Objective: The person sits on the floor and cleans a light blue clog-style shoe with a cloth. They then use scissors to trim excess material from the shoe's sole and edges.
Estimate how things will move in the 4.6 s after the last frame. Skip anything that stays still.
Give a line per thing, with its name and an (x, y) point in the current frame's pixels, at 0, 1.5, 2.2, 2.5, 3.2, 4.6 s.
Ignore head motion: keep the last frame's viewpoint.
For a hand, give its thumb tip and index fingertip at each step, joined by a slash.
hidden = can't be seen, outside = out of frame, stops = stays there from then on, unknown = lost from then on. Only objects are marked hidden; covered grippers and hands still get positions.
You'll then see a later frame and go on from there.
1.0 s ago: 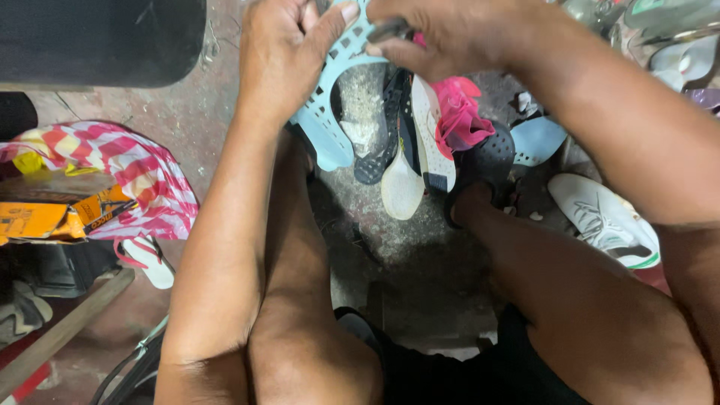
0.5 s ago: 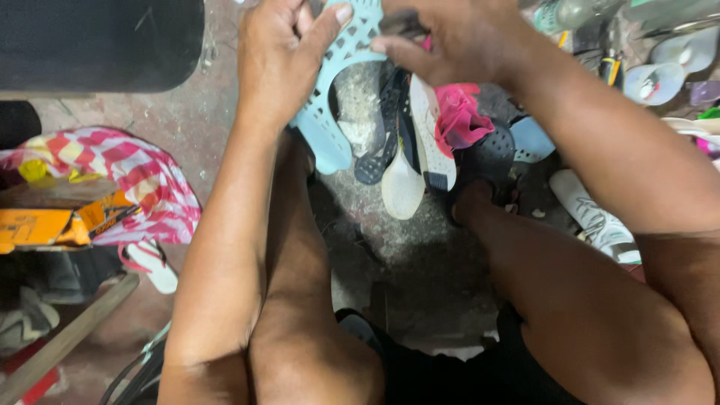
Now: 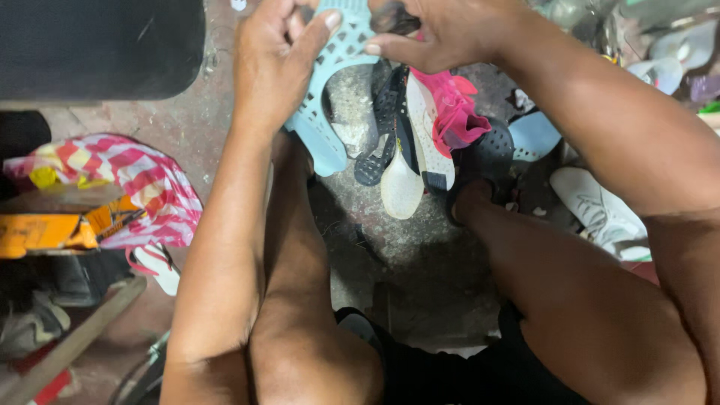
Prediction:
light blue perforated clog piece: (325, 63) (329, 66) (329, 69) (332, 74) (340, 73) (329, 88)
dark metal scissors: (394, 19) (386, 50) (373, 60) (379, 63) (408, 32) (370, 86)
left hand: (332, 18)/(318, 21) (331, 20)/(317, 29) (343, 17)/(323, 40) (336, 20)/(326, 27) (332, 34)/(323, 28) (336, 40)/(305, 59)
right hand: (377, 54)/(393, 32) (370, 70)/(395, 50) (357, 78)/(385, 58) (366, 76)/(381, 57) (375, 58)/(393, 56) (364, 102)/(374, 75)

